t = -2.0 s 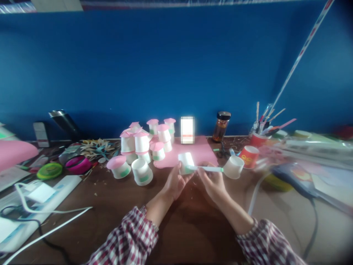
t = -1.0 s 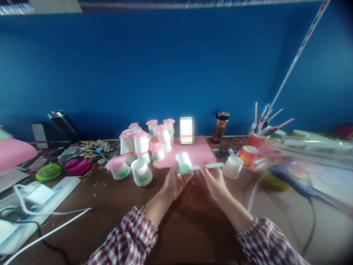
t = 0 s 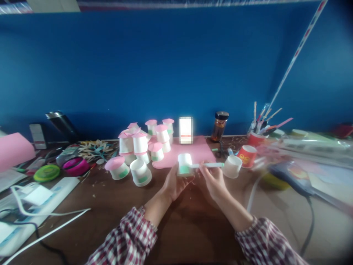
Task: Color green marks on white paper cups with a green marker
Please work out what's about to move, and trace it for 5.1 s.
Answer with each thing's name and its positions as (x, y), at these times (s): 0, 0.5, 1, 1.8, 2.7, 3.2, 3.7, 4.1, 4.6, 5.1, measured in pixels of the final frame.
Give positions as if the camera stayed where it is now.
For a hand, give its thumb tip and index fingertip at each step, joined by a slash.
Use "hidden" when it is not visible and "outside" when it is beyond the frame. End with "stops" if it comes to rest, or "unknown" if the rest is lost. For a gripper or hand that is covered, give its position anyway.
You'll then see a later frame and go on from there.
white paper cup with green marks: (185, 164) (184, 164) (185, 164) (172, 156) (176, 159) (176, 160) (176, 161) (180, 162) (183, 164) (183, 162)
green marker: (207, 165) (207, 165) (207, 165) (207, 166) (206, 166) (208, 166) (209, 168) (208, 171) stops
left hand: (178, 162)/(189, 163) (178, 161)/(188, 163) (178, 161)/(188, 162) (167, 157)/(168, 153) (169, 158)/(173, 156) (169, 160)/(173, 157) (170, 160)/(179, 160) (172, 160)/(181, 161) (172, 161)/(183, 162) unknown
right hand: (199, 163)/(199, 171) (199, 164)/(200, 172) (199, 164)/(199, 172) (199, 165)/(200, 167) (198, 167)/(200, 169) (199, 166)/(201, 165) (198, 166)/(199, 165) (196, 170)/(197, 166) (196, 171)/(198, 166) (198, 169)/(198, 168)

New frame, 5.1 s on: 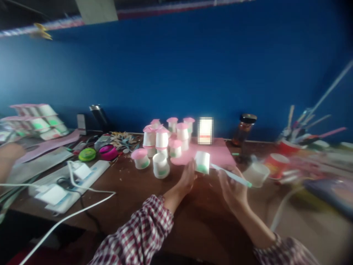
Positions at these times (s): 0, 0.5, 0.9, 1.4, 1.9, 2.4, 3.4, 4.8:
green marker: (232, 176) (227, 178) (225, 179) (226, 178) (225, 178) (225, 179) (229, 178) (226, 179)
right hand: (220, 170)/(219, 169) (215, 174)/(214, 173) (214, 174)/(213, 174) (214, 174)/(213, 174) (214, 174)/(213, 174) (213, 175)/(214, 176) (216, 173)/(215, 172) (215, 173)/(214, 172)

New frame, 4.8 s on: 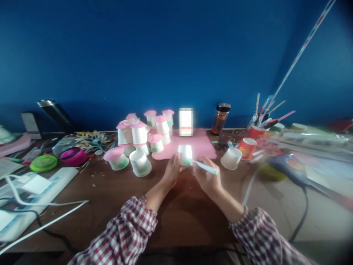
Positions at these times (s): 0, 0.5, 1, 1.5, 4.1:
right hand: (194, 164)/(194, 163) (194, 164)/(193, 164) (194, 163)/(193, 163) (195, 163)/(194, 163) (200, 159)/(199, 161)

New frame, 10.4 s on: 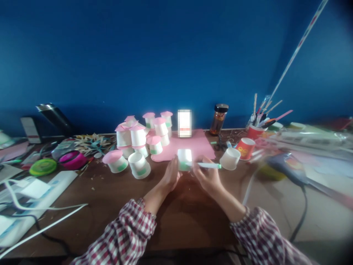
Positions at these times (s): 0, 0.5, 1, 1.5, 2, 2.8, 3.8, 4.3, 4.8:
left hand: (177, 155)/(187, 157) (176, 154)/(185, 155) (174, 154)/(182, 154) (172, 154)/(181, 157) (173, 155)/(183, 157) (173, 155)/(182, 156) (173, 156)/(183, 154) (173, 153)/(184, 154) (176, 157)/(178, 153)

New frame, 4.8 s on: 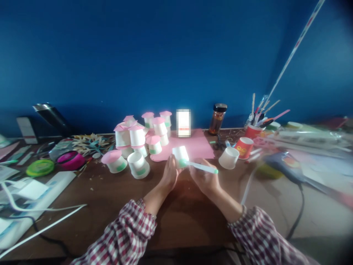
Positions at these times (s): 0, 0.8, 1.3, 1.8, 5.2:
left hand: (175, 156)/(177, 152) (175, 157)/(177, 151) (180, 162)/(175, 151) unknown

